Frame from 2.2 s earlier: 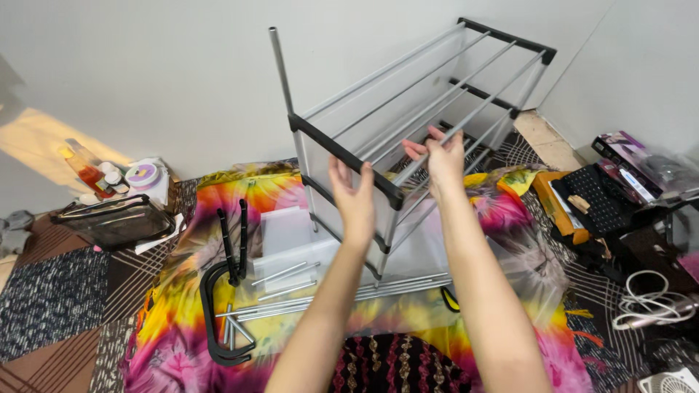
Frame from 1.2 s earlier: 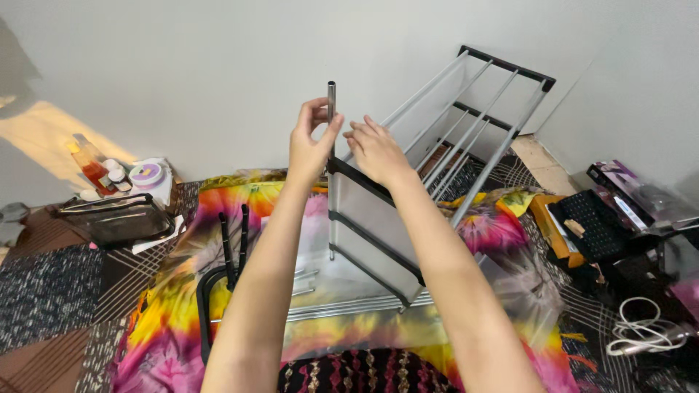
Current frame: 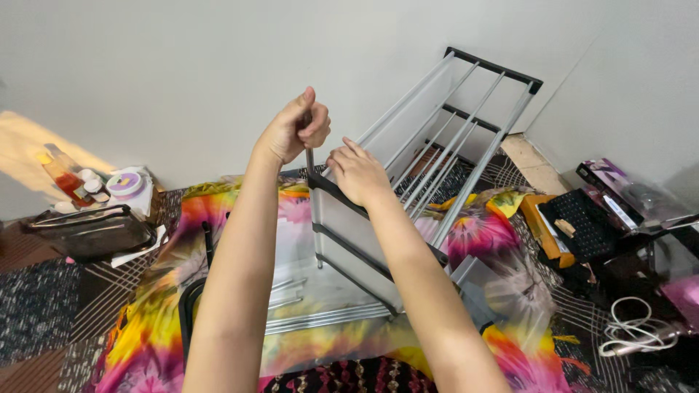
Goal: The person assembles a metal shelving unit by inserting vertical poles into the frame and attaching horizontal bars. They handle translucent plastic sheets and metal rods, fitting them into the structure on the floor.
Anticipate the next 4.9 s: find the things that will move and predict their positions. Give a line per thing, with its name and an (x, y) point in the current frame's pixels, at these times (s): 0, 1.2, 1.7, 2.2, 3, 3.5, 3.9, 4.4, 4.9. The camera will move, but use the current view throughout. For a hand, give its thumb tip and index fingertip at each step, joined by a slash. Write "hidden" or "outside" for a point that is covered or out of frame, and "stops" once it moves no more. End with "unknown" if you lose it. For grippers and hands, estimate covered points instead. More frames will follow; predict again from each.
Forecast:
left hand: (311, 86)/(300, 129) (318, 78)/(296, 121) (295, 80)/(314, 127) (321, 88)/(311, 142) (298, 126)/(324, 142) (303, 129)/(329, 144) (336, 147)/(309, 161) (330, 129)/(305, 153) (312, 117)/(316, 158)
right hand: (330, 163)/(332, 159) (329, 165)/(330, 160) (330, 165)/(330, 155) (375, 162)/(407, 133) (385, 167)/(407, 136) (385, 169)/(405, 139) stops

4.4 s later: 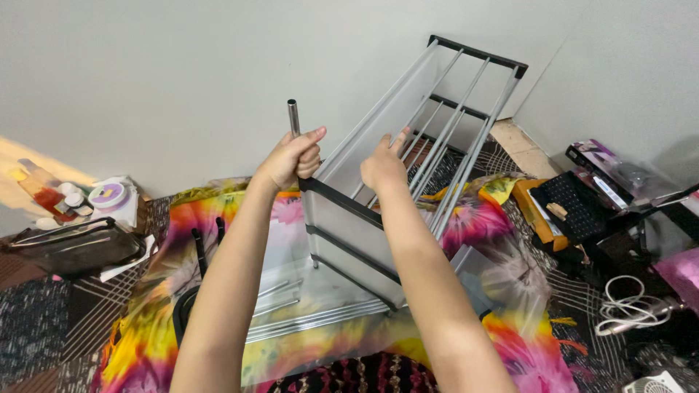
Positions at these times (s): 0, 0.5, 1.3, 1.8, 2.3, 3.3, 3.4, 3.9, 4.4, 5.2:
short metal pole: (296, 138) (294, 139) (294, 137) (296, 136) (298, 137) (299, 140) (299, 139) (294, 134) (303, 137) (311, 137)
left hand: (319, 127)/(295, 152) (300, 115)/(306, 156) (306, 100)/(300, 145) (314, 124)/(297, 138) (295, 185)/(301, 177) (297, 181)/(309, 206) (297, 181)/(310, 203) (304, 184)/(312, 194) (298, 180)/(312, 203) (298, 209)/(297, 193)
right hand: (373, 165)/(393, 135) (375, 166)/(394, 135) (372, 164)/(390, 134) (369, 153)/(388, 129) (271, 109)/(285, 128) (276, 83)/(289, 116) (279, 83)/(300, 117) (271, 113)/(286, 119) (290, 99)/(300, 138) (293, 116)/(294, 141)

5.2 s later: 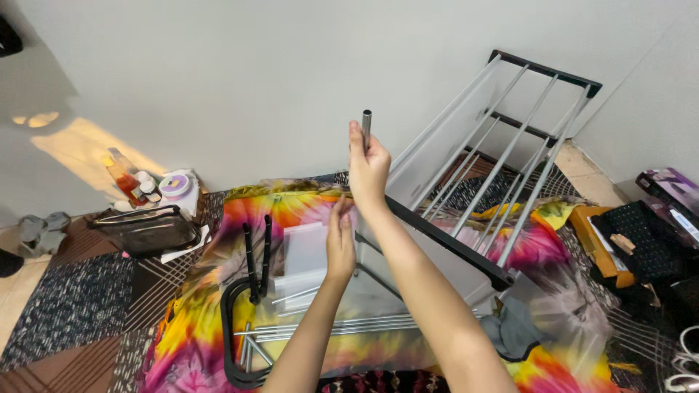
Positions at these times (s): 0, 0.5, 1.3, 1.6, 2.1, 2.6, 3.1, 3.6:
metal shelving unit with translucent panels: (467, 188) (466, 189) (515, 212) (538, 218) (546, 222) (533, 223) (542, 222) (535, 220)
short metal pole: (366, 147) (361, 145) (428, 193) (479, 209) (508, 221) (499, 222) stops
left hand: (345, 217)/(344, 201) (366, 206)/(359, 203) (436, 252)/(428, 250) (438, 230)/(461, 219) (479, 211)/(490, 185) (467, 217)/(478, 199) (485, 221)/(488, 192) (477, 223)/(479, 200)
right hand: (350, 127)/(348, 151) (346, 132)/(351, 150) (588, 185)/(598, 165) (588, 183)/(588, 169) (501, 185)/(490, 193) (497, 181)/(512, 215) (515, 185)/(492, 201) (514, 176)/(509, 217)

